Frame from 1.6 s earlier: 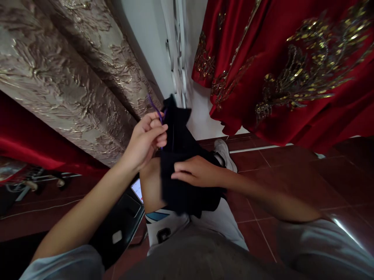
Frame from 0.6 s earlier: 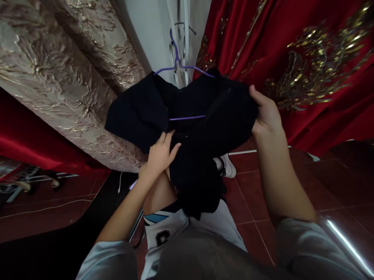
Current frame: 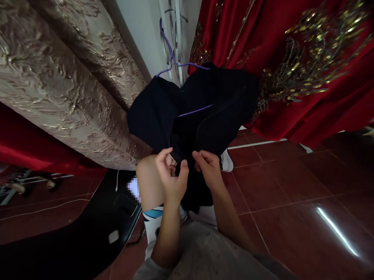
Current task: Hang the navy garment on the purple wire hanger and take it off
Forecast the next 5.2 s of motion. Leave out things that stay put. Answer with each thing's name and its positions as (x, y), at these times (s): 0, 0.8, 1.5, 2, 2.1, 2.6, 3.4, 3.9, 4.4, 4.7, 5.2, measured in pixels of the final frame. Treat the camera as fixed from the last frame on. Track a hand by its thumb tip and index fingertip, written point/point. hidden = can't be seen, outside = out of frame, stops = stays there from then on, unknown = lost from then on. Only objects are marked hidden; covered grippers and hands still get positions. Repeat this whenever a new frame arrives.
navy garment: (193, 131) (189, 133) (197, 128) (203, 141) (197, 153) (196, 167) (186, 155) (202, 131) (201, 128) (200, 139) (150, 185)
purple wire hanger: (175, 72) (175, 72) (175, 72) (175, 72) (175, 72) (175, 72) (180, 81) (171, 63) (169, 60) (138, 90) (156, 114)
left hand: (185, 161)/(171, 150) (189, 158)/(185, 157) (148, 94)/(147, 96) unknown
right hand: (191, 153)/(197, 168) (191, 140)/(187, 148) (185, 119)/(184, 128) (192, 145)/(191, 148) (192, 151)/(197, 143) (181, 127)/(177, 127) (203, 111)/(202, 106) unknown

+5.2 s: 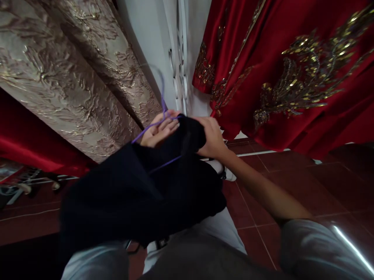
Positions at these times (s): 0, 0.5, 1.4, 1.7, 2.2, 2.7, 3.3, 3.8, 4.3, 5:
navy garment: (155, 191) (189, 139) (196, 139) (195, 137) (196, 135) (195, 137) (197, 137) (197, 179) (190, 162) (190, 165)
purple wire hanger: (165, 126) (179, 80) (186, 90) (186, 90) (186, 90) (186, 90) (186, 90) (186, 90) (186, 90) (200, 95)
left hand: (173, 130)/(176, 116) (169, 139)/(163, 132) (194, 171)/(195, 172) (190, 169)/(191, 171) (189, 165)/(192, 167) (185, 127)/(185, 117) unknown
right hand: (190, 147)/(192, 118) (217, 113)/(219, 75) (194, 162)/(196, 171) (190, 167)/(191, 169) (188, 143)/(190, 150) (196, 114)/(197, 124) (183, 145)/(188, 151) (187, 158)/(188, 151) (191, 114)/(190, 112) (208, 122)/(212, 129)

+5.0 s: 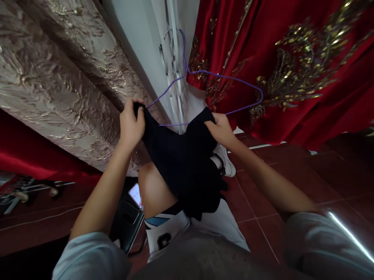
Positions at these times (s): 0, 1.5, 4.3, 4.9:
navy garment: (187, 163) (193, 162) (180, 173) (185, 129)
purple wire hanger: (193, 92) (197, 91) (154, 153) (155, 68)
left hand: (143, 109)/(142, 103) (139, 131)/(143, 132) (150, 156)/(157, 154) (150, 140)/(149, 121)
right hand: (203, 119)/(208, 126) (210, 120)/(209, 122) (201, 144)/(199, 120) (234, 62)/(226, 73)

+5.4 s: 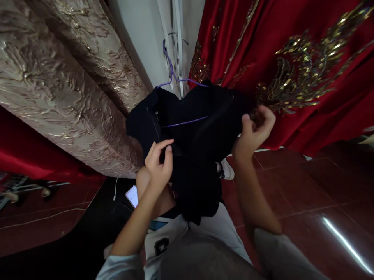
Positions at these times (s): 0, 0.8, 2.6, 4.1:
navy garment: (190, 140) (189, 138) (200, 135) (190, 158)
left hand: (170, 146)/(173, 141) (185, 166)/(178, 158) (151, 135)/(151, 138) (142, 149)/(145, 151)
right hand: (246, 112)/(252, 107) (191, 164)/(193, 173) (182, 150)/(185, 156) (200, 114)/(204, 119)

